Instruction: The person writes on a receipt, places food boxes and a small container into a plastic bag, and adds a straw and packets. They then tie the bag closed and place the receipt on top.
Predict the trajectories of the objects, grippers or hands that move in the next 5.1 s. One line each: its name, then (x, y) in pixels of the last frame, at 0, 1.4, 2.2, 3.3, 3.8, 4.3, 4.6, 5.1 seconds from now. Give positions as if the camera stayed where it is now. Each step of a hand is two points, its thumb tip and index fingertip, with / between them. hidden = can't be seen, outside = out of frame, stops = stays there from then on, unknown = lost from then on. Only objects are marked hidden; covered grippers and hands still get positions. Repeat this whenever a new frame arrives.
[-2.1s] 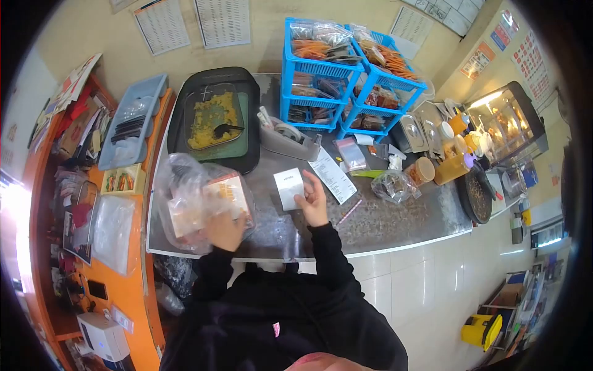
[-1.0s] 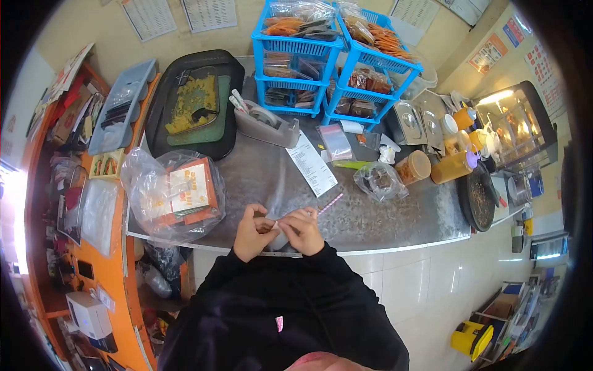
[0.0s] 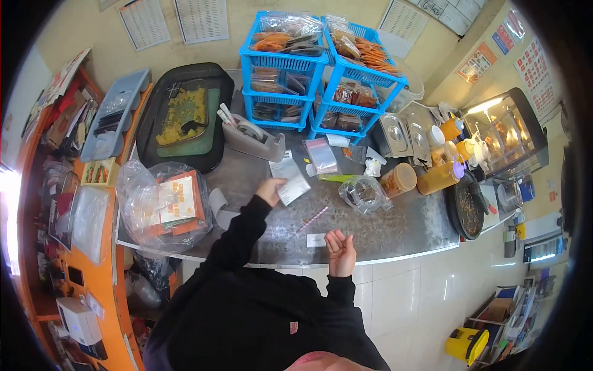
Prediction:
long printed receipt: (290, 179) (269, 214) (281, 212) (265, 226) (263, 224) (263, 87) stops
small white sticker label: (316, 240) (313, 241) (312, 225) (272, 188) (283, 184) (263, 58) stops
left hand: (284, 180)/(286, 175) (270, 211)/(270, 194) (272, 225)/(273, 188) (263, 242)/(254, 191) (262, 235)/(260, 190) (258, 102)/(249, 65) (256, 99)/(246, 65) (145, 203)/(130, 190)
right hand: (347, 237)/(337, 230) (304, 247)/(318, 242) (317, 231)/(321, 234) (275, 196)/(267, 176) (282, 203)/(269, 150) (275, 60)/(283, 54) (272, 55)/(283, 54) (203, 139)/(219, 123)

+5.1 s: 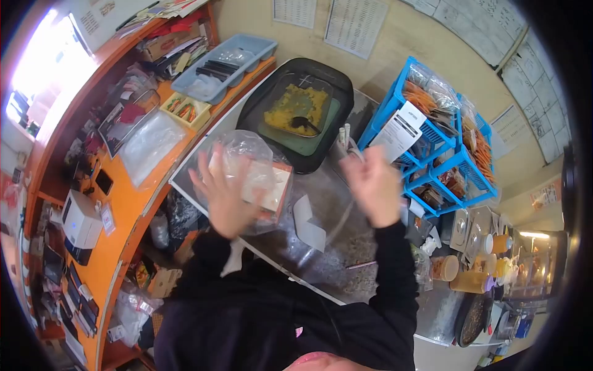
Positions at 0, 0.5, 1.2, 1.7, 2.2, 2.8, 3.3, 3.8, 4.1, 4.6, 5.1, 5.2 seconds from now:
clear plastic bag of food boxes: (254, 182) (236, 182) (260, 179) (259, 187) (253, 197) (269, 206) (259, 198) (264, 198) (271, 194) (260, 190) stops
thin twist tie: hidden hidden hidden hidden hidden hidden hidden (189, 100) (197, 86) (267, 132) (268, 176) (271, 178)
left hand: (252, 183)/(248, 163) (160, 143)/(165, 133) (253, 178)/(246, 146) (256, 186)/(261, 179) (217, 195)/(224, 195) (265, 187)/(269, 179) (260, 186)/(263, 179) (262, 188)/(267, 181) (269, 180)/(273, 173) (263, 168)/(261, 176) (264, 174)/(265, 174) (264, 174)/(264, 174)
right hand: (349, 164)/(366, 157) (270, 112)/(267, 124) (169, 181)/(172, 177) (190, 106)/(200, 113) (195, 109)/(200, 117) (167, 114)/(186, 105) (192, 113)/(195, 112) (194, 102)/(195, 103) (202, 88)/(204, 89) (277, 141)/(277, 140) (276, 186)/(278, 184) (273, 188)/(276, 186)

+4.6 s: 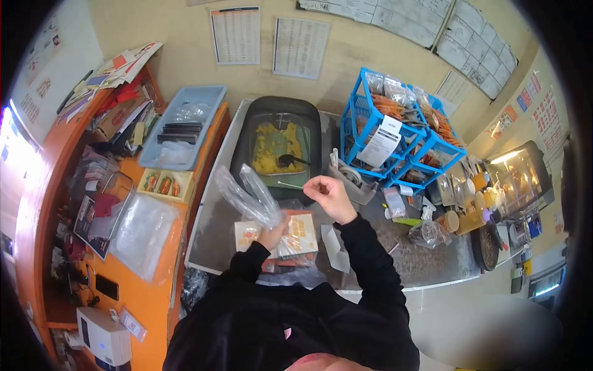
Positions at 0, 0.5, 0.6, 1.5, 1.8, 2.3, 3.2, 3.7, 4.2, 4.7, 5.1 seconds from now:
thin twist tie: (293, 185) (303, 223) (301, 223) hidden hidden (278, 234) (276, 223) (277, 222) hidden hidden hidden
left hand: (288, 217)/(287, 224) (291, 222)/(289, 221) (292, 221)/(289, 222) (296, 233)/(291, 222) (277, 232)/(268, 223) (274, 228)/(270, 217) (274, 225)/(272, 221) (276, 229)/(275, 223) (277, 235)/(277, 230) (288, 253)/(273, 242) (427, 248)/(434, 229)
right hand: (306, 191)/(305, 189) (314, 228)/(315, 226) (311, 230)/(312, 227) (271, 244)/(275, 242) (273, 236)/(275, 238) (276, 235)/(278, 237) (281, 227)/(282, 223) (282, 225)/(282, 222) (283, 228)/(286, 222) (394, 251)/(405, 253) (447, 236)/(451, 235)

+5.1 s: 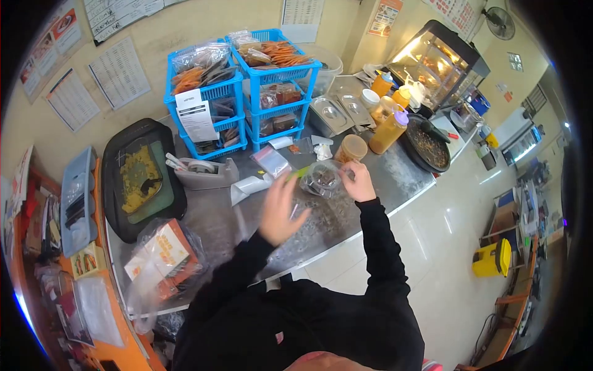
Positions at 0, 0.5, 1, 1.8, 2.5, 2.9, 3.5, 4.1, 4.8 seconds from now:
cup in small clear bag: (323, 180) (313, 193) (246, 235) (227, 241) (232, 242) (227, 239) (226, 240) stops
left hand: (300, 210)/(293, 185) (289, 183)/(288, 187) (242, 226)/(240, 205) (223, 249)/(218, 251) (215, 253)/(213, 253) (202, 257)/(201, 256) (203, 236)/(202, 240) (201, 251)/(195, 244) (200, 243)/(197, 237)
right hand: (341, 173)/(346, 170) (323, 168)/(327, 165) (243, 220)/(235, 224) (231, 237)/(227, 234) (224, 227)/(224, 224) (242, 226)/(241, 226) (229, 218)/(228, 219) (221, 221)/(217, 219) (211, 230)/(205, 227)

